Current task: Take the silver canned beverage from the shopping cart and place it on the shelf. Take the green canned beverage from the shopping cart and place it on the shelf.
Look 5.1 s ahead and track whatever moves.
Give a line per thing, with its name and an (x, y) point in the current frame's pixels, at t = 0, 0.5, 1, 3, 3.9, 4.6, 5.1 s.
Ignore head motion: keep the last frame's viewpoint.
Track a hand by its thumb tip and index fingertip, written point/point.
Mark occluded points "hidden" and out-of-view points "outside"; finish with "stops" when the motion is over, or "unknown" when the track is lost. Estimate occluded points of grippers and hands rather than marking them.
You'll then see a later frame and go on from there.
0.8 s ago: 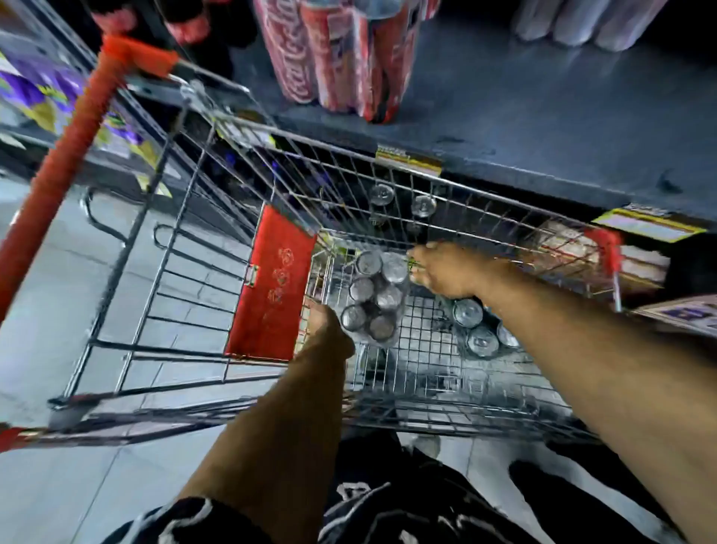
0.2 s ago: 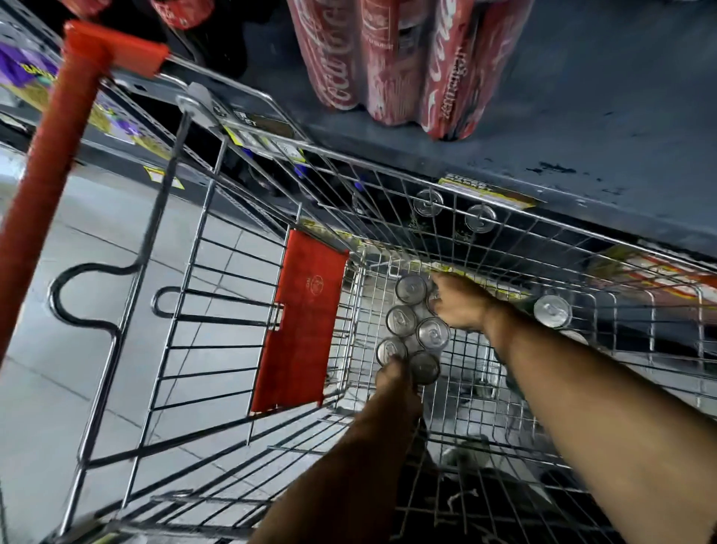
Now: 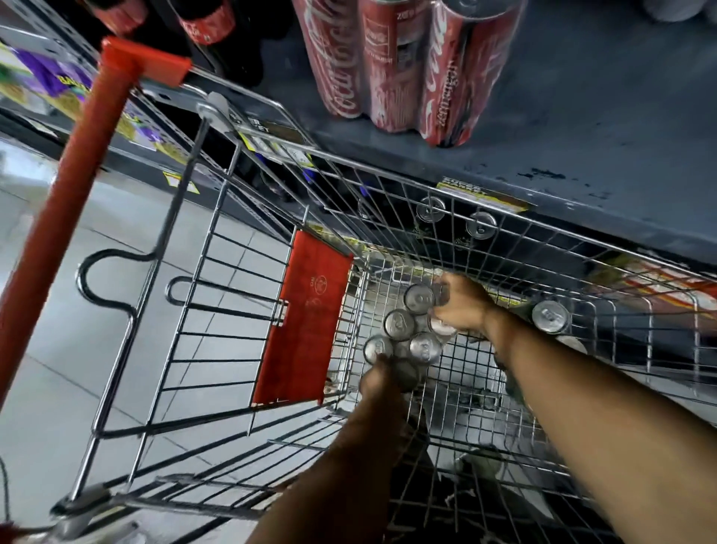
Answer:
six-pack of silver cans: (410, 333) (465, 312) outside (661, 70) stops
six-pack of green cans: (546, 331) (546, 331) (546, 331) (534, 358) outside outside outside
left hand: (385, 350)/(397, 359) (424, 285)/(404, 291) outside/(649, 46) (544, 299)/(536, 318) outside outside outside
right hand: (425, 315)/(432, 289) (527, 302)/(555, 288) outside (599, 377)/(583, 371) outside outside outside

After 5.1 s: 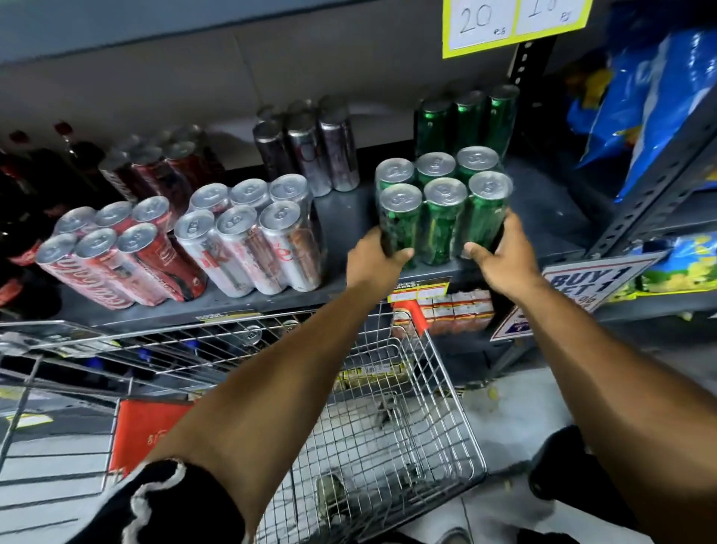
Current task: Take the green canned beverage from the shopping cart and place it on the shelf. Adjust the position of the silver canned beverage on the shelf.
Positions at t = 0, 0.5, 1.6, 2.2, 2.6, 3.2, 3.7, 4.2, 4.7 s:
six-pack of silver cans: (251, 234) (251, 234) (251, 234) (251, 234) (251, 234) (255, 233) (325, 224) (318, 226) (317, 224)
six-pack of green cans: (441, 205) (497, 195) (497, 194) (502, 197) stops
left hand: (417, 251)/(399, 240) (463, 239)/(440, 237) (465, 240)/(441, 236) (463, 250)/(437, 238) (297, 309)/(268, 298) (240, 281)/(231, 268) (302, 272)/(279, 255) (293, 274)/(281, 255) (290, 274)/(275, 255)
right hand: (473, 244)/(498, 210) (516, 234)/(539, 203) (520, 234)/(536, 200) (523, 242)/(552, 207) (399, 307)/(395, 273) (298, 279)/(315, 254) (364, 269)/(376, 236) (354, 270)/(365, 239) (352, 270)/(366, 240)

